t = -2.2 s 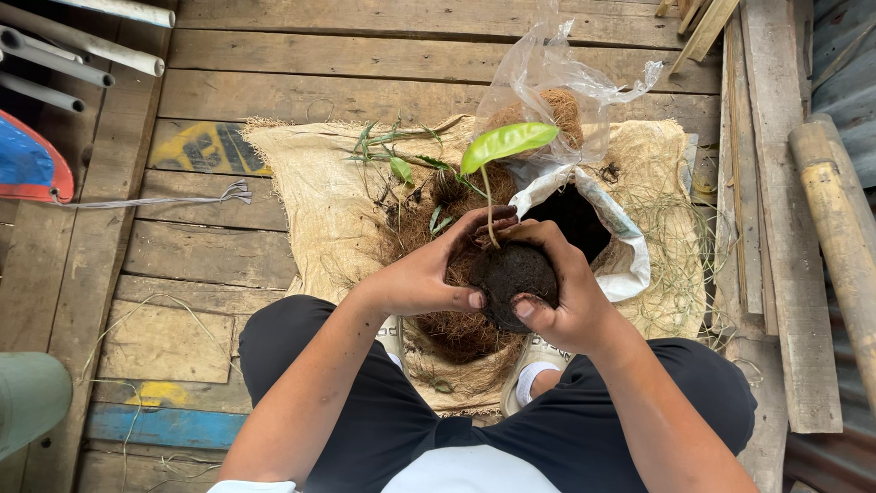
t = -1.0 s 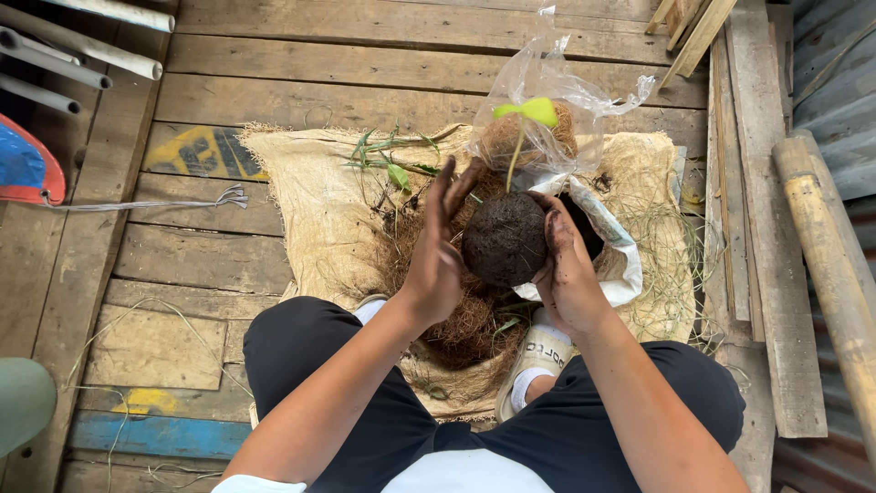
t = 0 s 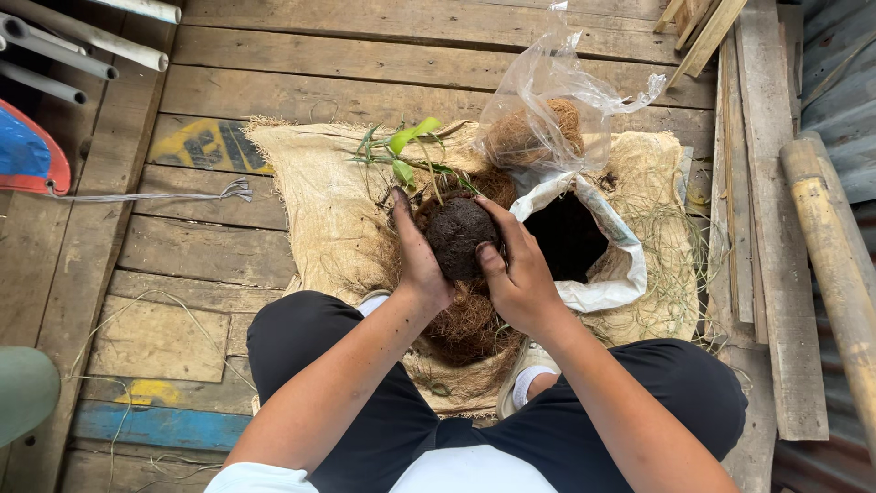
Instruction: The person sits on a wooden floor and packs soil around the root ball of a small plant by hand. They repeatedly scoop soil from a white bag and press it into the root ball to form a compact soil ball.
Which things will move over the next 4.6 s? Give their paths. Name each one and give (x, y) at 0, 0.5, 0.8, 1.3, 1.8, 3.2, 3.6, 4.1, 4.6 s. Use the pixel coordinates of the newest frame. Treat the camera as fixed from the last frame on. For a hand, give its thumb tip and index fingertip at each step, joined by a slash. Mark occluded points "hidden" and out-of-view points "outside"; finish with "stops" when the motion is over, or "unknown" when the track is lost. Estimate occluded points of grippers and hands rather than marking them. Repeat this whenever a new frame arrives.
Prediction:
soil ball with small green plant: (461, 238) (450, 238) (452, 236) (457, 242) (461, 246) (467, 253) (469, 260) (462, 250) (474, 237)
left hand: (393, 196)/(466, 202) (389, 210)/(435, 196) (385, 210)/(431, 195) (391, 203)/(448, 195) (404, 227)/(461, 198) (439, 226)/(463, 205) (449, 230)/(461, 209) (442, 225)/(462, 208) (428, 194)/(468, 180)
right hand: (481, 244)/(484, 200) (455, 262)/(480, 194) (471, 254)/(476, 195) (479, 265)/(484, 209) (475, 272)/(485, 216) (454, 293)/(484, 228) (454, 299)/(476, 242) (455, 299)/(476, 226) (495, 262)/(503, 202)

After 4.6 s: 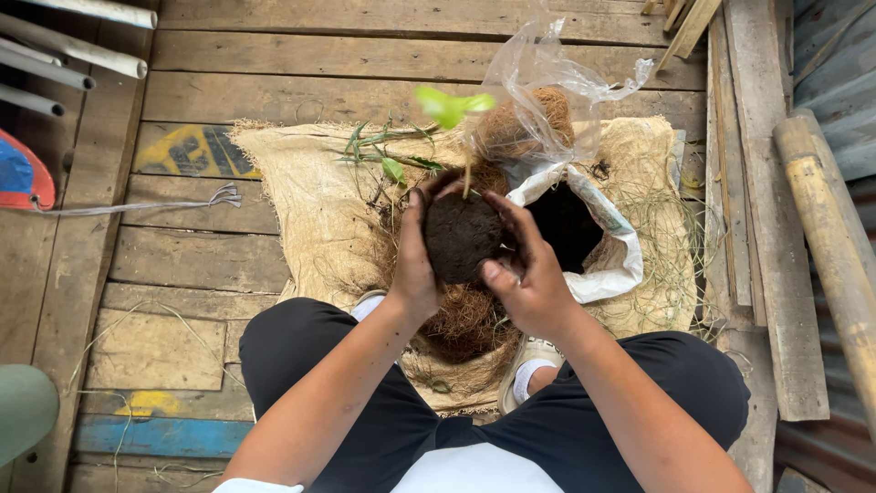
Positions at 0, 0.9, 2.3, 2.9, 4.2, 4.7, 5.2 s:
soil ball with small green plant: (461, 237) (450, 218) (450, 231) (452, 234) (445, 225) (447, 234) (428, 226)
left hand: (412, 195)/(453, 179) (397, 190)/(439, 175) (413, 188)/(446, 193) (426, 191)/(455, 193) (407, 193)/(436, 186) (415, 191)/(440, 189) (384, 193)/(408, 176)
right hand: (482, 262)/(489, 201) (471, 253)/(487, 193) (466, 276)/(484, 209) (463, 281)/(490, 216) (436, 268)/(469, 204) (464, 268)/(483, 207) (450, 279)/(463, 215)

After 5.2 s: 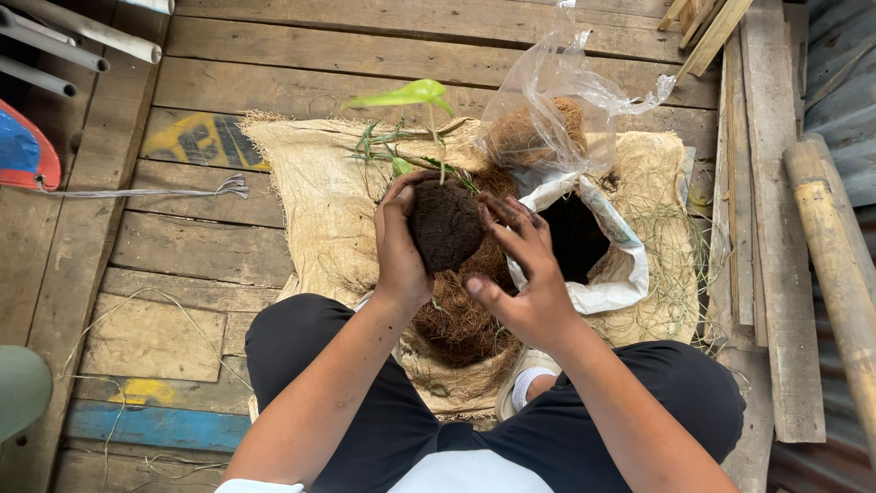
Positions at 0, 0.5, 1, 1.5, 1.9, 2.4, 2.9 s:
soil ball with small green plant: (445, 225) (454, 231) (448, 231) (462, 242) (466, 247) (468, 245) (447, 229)
left hand: (403, 188)/(427, 172) (357, 188)/(450, 165) (353, 192)/(456, 179) (375, 185)/(479, 188) (392, 171)/(491, 194) (410, 176)/(477, 198) (376, 182)/(454, 180)
right hand: (466, 280)/(481, 215) (469, 282)/(495, 189) (459, 284)/(502, 188) (479, 290)/(516, 187) (488, 306)/(505, 193) (482, 292)/(498, 190) (444, 287)/(485, 193)

